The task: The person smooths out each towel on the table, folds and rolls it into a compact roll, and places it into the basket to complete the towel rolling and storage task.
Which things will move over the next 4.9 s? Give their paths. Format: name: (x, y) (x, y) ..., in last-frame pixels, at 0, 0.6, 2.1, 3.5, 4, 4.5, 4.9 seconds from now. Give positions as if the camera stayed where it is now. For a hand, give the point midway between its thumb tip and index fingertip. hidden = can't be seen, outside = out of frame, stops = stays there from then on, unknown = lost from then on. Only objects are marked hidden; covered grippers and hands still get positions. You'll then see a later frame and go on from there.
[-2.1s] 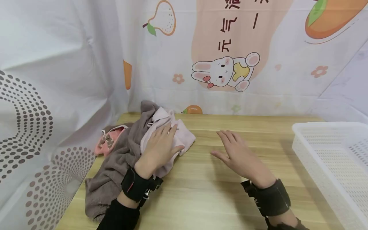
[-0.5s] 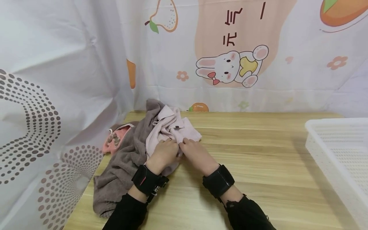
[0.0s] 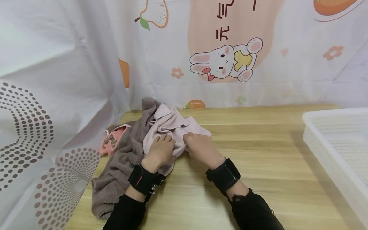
light pink towel: (174, 130) (178, 142) (196, 151) (202, 165) (203, 165) (200, 167) (199, 155)
left hand: (177, 151) (177, 143) (175, 155) (188, 156) (175, 142) (153, 126) (128, 118)
right hand: (189, 147) (203, 138) (224, 128) (234, 137) (243, 130) (264, 126) (288, 135)

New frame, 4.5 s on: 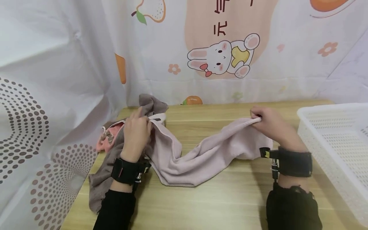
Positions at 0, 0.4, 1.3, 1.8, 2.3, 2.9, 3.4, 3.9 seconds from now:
light pink towel: (198, 163) (198, 151) (212, 166) (208, 173) (203, 179) (201, 168) (201, 167) hidden
left hand: (151, 123) (125, 115) (47, 100) unknown
right hand: (261, 121) (284, 131) (357, 150) unknown

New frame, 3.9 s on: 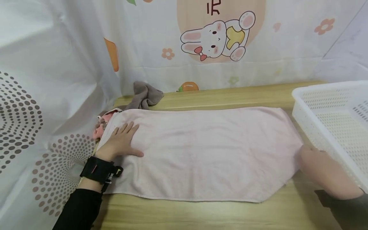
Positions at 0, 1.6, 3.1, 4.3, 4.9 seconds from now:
light pink towel: hidden (198, 156) (198, 154) (200, 161) (204, 168)
left hand: (142, 140) (125, 136) (121, 116) (81, 132) (79, 180)

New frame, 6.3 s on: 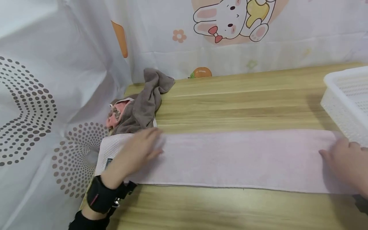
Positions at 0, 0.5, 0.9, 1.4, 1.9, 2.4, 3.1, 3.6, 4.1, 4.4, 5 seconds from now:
light pink towel: (223, 160) (225, 160) (227, 161) (244, 159) (269, 157) (271, 157) (224, 150) (214, 150) (215, 153) (212, 153) (215, 156)
left hand: (165, 141) (205, 166) (214, 165) (233, 162) (266, 158) (241, 147) (172, 134) (170, 130) (167, 121) (172, 124) (183, 133)
right hand: (340, 152) (341, 150) (334, 149) (349, 133) (355, 116) (337, 108) (228, 120) (179, 135) (175, 145) (194, 150) (285, 162)

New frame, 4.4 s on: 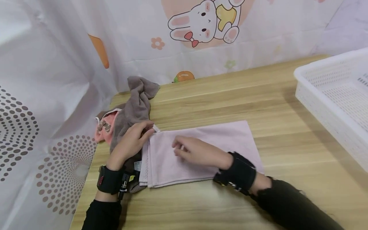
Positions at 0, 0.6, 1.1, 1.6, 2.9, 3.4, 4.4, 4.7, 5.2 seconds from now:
light pink towel: (201, 152) (203, 154) (207, 155) (225, 165) (231, 165) (231, 163) (224, 165) stops
left hand: (156, 127) (168, 136) (175, 139) (191, 175) (221, 118) (222, 108) (201, 120) stops
right hand: (179, 150) (264, 153) (262, 150) (262, 121) (257, 112) (256, 113) (245, 117) (243, 118) (236, 118)

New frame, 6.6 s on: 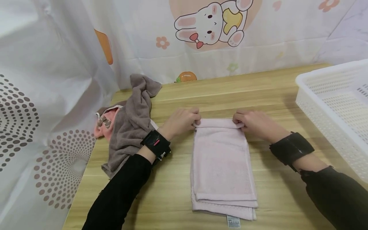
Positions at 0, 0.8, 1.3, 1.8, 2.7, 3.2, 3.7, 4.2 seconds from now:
left hand: (200, 126) (230, 190) (232, 203) (214, 164) (206, 127) (202, 127) (201, 138) (202, 138)
right hand: (242, 128) (237, 132) (240, 131) (240, 131) (239, 127) (242, 130) (243, 139) (240, 141)

